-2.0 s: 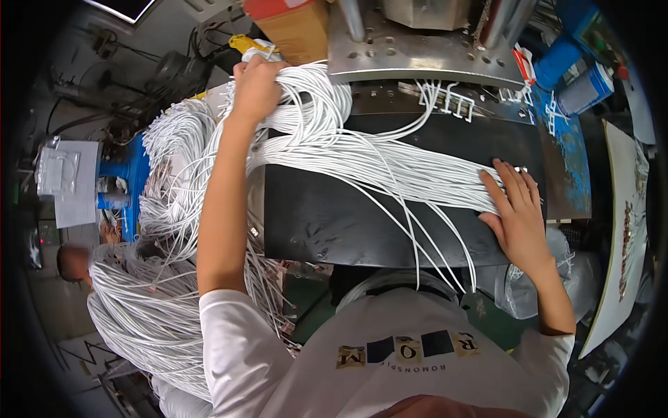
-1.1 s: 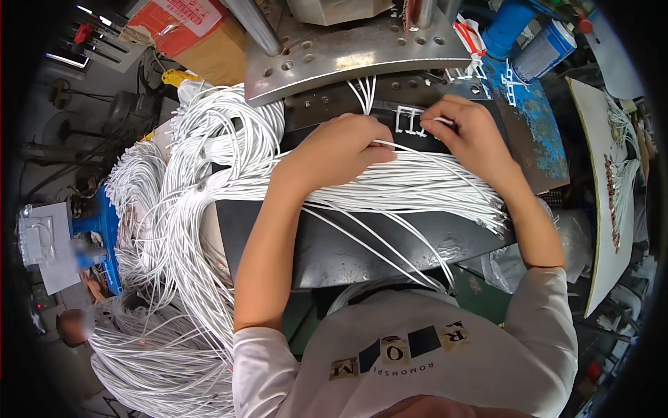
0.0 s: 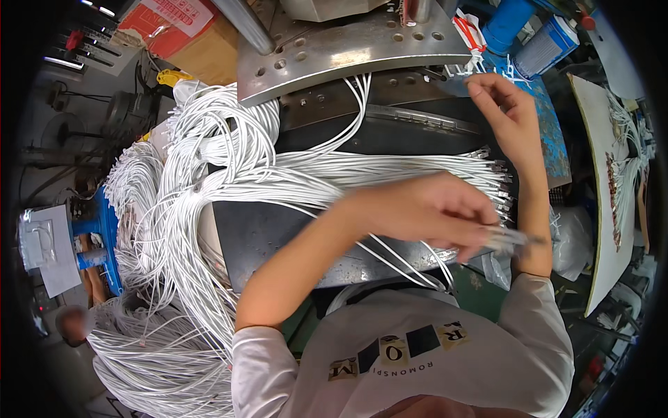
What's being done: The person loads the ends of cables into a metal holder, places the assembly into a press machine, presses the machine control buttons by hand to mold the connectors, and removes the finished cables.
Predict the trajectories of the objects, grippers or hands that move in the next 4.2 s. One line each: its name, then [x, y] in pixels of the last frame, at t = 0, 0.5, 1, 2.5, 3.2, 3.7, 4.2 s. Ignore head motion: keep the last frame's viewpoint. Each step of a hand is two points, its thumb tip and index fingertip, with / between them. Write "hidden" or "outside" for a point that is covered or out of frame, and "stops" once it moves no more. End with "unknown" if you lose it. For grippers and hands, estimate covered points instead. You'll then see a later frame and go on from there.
metal connector holder bar: [423, 118] [423, 118] [426, 115] [422, 102] [422, 103] [430, 96] [440, 118]
small bunch of white cables: [361, 96] [361, 96] [361, 96] [361, 96] [361, 96] [361, 96] [356, 77]
small bunch of white cables: [491, 238] [418, 148] [416, 151] [417, 146] [422, 144] [427, 140] [442, 154]
left hand: [478, 241]/[481, 245] [434, 141]/[437, 148] [439, 151]/[431, 160] [435, 126]/[431, 144] [426, 121]/[430, 129] [412, 110]/[413, 117] [361, 83]/[356, 87]
right hand: [474, 89]/[466, 84] [457, 112]/[420, 106] [462, 129]/[468, 120] [437, 130]/[429, 103] [445, 122]/[436, 103] [453, 116]/[446, 99] [459, 127]/[454, 111]

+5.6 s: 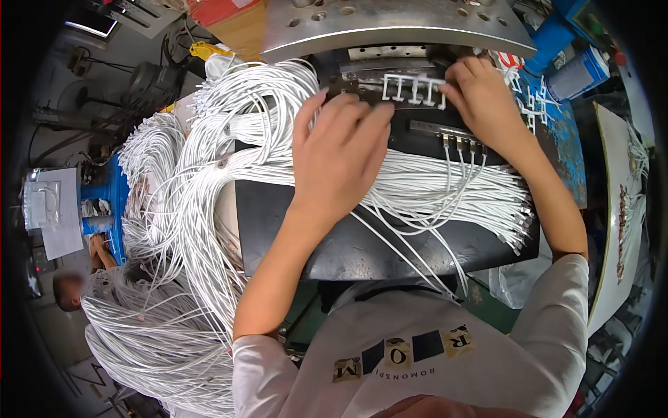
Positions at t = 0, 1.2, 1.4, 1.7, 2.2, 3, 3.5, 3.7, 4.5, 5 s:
white plastic molding runner: [414, 90] [426, 102] [426, 102] [426, 102] [426, 102] [426, 102] [426, 102] [426, 102] [508, 116] hidden
small bunch of white cables: [464, 167] [408, 118] [415, 105] [411, 102] [416, 91] stops
small bunch of white cables: hidden hidden hidden hidden hidden hidden hidden hidden [427, 153] [445, 152]
left hand: [348, 111]/[338, 103] [421, 71]/[408, 73] [416, 68]/[400, 59] [400, 62]/[385, 35] [399, 207]/[397, 161] [310, 269]/[323, 221] [324, 263]/[328, 219] [394, 233]/[400, 176] [420, 156]/[416, 149] [437, 159]/[431, 157]
right hand: [455, 83]/[455, 73] [440, 40]/[450, 15] [431, 46]/[429, 30] [409, 73]/[409, 52] [490, 178]/[467, 149] [503, 252]/[493, 212] [502, 254]/[498, 210] [486, 164]/[487, 128] [494, 105]/[500, 91] [508, 101]/[512, 92]

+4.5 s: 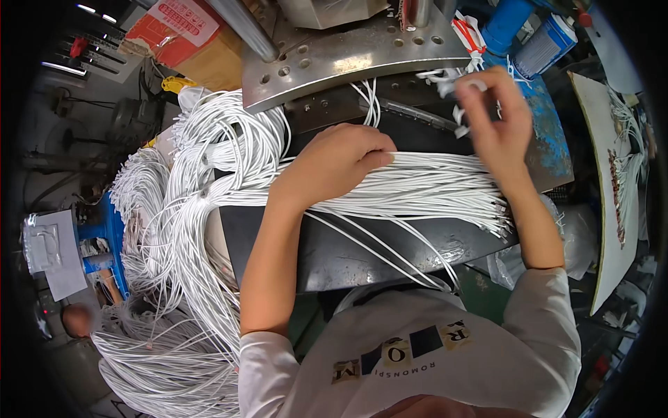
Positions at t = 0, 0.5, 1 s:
small bunch of white cables: [397, 155] [411, 151] [424, 170]
left hand: [389, 159]/[386, 152] [403, 160]/[398, 158] [442, 171]/[449, 166]
right hand: [457, 94]/[461, 79] [474, 87]/[477, 77] [465, 97]/[441, 101]

